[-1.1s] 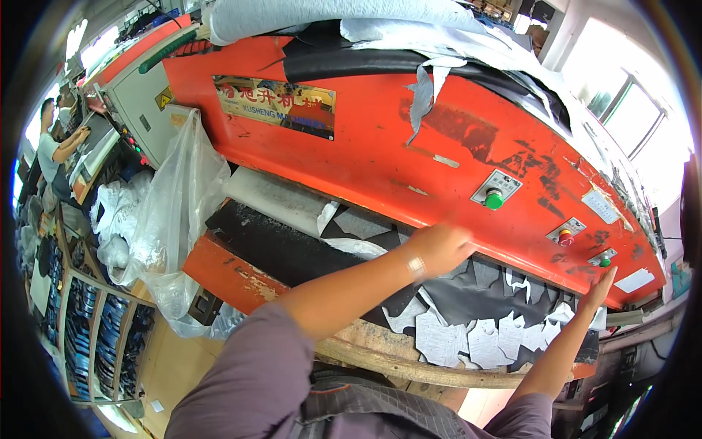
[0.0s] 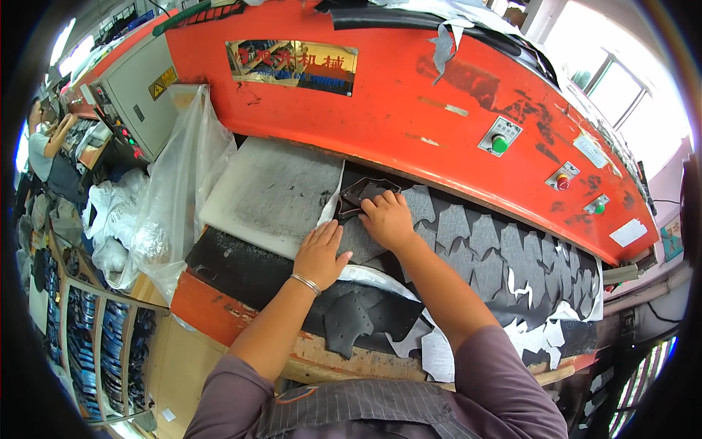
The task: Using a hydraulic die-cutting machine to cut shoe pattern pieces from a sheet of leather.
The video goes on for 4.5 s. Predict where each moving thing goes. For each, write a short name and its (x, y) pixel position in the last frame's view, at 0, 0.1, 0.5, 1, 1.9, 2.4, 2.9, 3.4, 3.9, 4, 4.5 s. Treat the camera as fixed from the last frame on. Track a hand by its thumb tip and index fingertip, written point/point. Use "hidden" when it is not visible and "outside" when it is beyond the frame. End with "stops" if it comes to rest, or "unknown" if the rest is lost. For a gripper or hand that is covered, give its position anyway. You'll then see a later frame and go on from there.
metal cutting die: (367, 195) (371, 197) (415, 269) (464, 243) stops
black cut leather pieces: hidden hidden (368, 201) (369, 196) (371, 295) (433, 333) (466, 340) (468, 339) (468, 344) (469, 345) (443, 339)
bunch of grey cut leather pieces: (548, 335) (548, 335) (548, 335) (548, 335) (564, 324) (571, 329) (587, 335) (548, 334) (549, 359) (541, 360) (515, 349)
left hand: (350, 257)/(342, 233) (348, 255)/(339, 228) (353, 240)/(342, 211) (364, 201)/(350, 193) (365, 313)/(345, 274) (443, 346)/(423, 314) (461, 356)/(443, 326) (471, 347)/(445, 325) (463, 343)/(440, 328) (473, 348)/(448, 332) (437, 319)/(410, 301)
right hand: (363, 219)/(369, 207) (366, 218)/(371, 208) (419, 282)/(421, 280) (454, 258)/(459, 251) (545, 319)/(559, 312) (559, 327)/(558, 330) (570, 339)/(577, 321) (527, 336)/(543, 314) (528, 357)/(525, 346) (522, 356)/(518, 345) (491, 343)/(507, 322)

